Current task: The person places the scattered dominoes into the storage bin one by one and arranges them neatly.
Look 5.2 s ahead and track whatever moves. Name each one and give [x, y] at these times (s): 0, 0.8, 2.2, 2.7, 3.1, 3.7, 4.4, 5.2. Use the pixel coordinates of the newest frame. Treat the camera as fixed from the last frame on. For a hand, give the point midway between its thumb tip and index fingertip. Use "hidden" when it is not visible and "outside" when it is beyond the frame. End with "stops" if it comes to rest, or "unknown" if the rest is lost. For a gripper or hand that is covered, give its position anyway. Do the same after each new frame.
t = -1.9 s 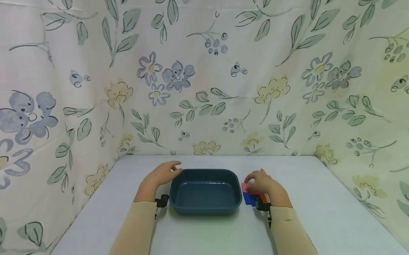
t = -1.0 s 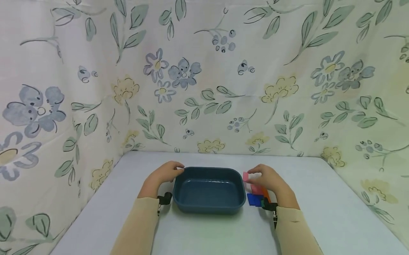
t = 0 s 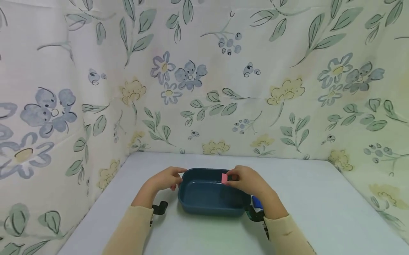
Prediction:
pink domino: [224, 178] [198, 185] [191, 188] stops
pink domino: [259, 192] [259, 192] [259, 192] [259, 192] [259, 192] [257, 189] [253, 180] [220, 187]
right hand: [226, 181] [199, 187] [220, 182] [259, 188] [260, 193] [259, 191] [255, 182] [221, 189]

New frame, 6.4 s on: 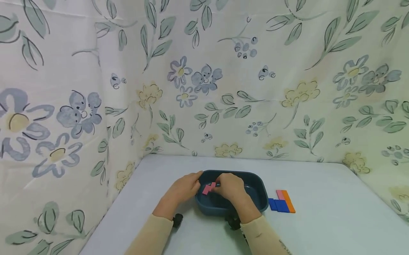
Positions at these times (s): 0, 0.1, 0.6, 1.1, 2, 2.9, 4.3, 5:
right hand: [214, 188] [214, 189] [214, 192] [210, 193] [234, 184] [281, 187] [279, 192] [277, 193]

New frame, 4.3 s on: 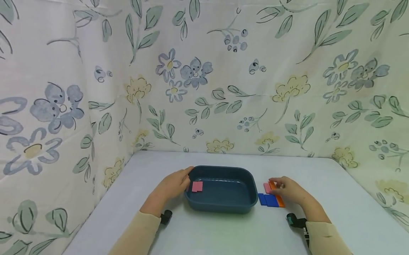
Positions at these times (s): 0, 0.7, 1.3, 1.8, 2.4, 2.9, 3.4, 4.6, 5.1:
pink domino: [267, 188] [267, 187] [266, 187] [264, 181] [257, 179] [247, 182] [228, 176] [203, 183] [206, 187]
right hand: [270, 188] [267, 189] [267, 189] [265, 184] [258, 181] [249, 184] [229, 178] [204, 185] [207, 189]

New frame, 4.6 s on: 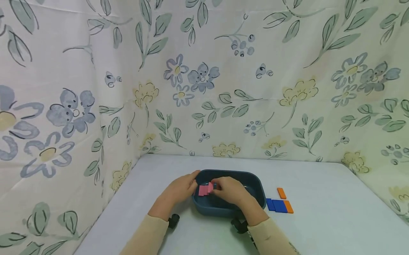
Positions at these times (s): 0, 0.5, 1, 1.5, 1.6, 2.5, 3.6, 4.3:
right hand: [211, 189] [213, 193] [216, 191] [216, 193] [215, 194] [224, 187] [267, 178] [283, 193]

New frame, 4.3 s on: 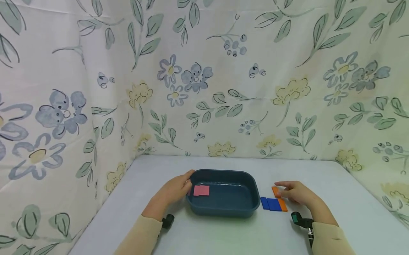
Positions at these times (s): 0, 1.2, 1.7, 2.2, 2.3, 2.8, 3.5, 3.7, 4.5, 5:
orange domino: [276, 191] [273, 192] [273, 189] [265, 180] [263, 179] [258, 177] [240, 186] [233, 180] [212, 190] [211, 190]
right hand: [277, 191] [275, 193] [275, 192] [267, 182] [265, 181] [259, 179] [242, 186] [234, 182] [214, 191] [211, 192]

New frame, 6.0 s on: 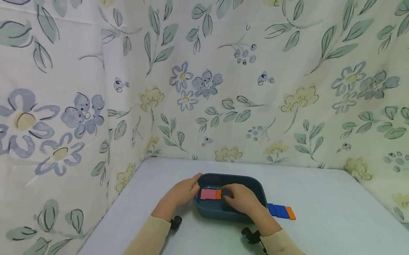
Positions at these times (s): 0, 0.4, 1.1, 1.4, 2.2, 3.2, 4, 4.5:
blue domino: [272, 210] [272, 210] [272, 210] [272, 210] [272, 210] [275, 193] [264, 185] [247, 188]
right hand: [222, 195] [225, 192] [264, 185] [266, 190] [271, 208] [274, 194] [263, 185] [247, 188]

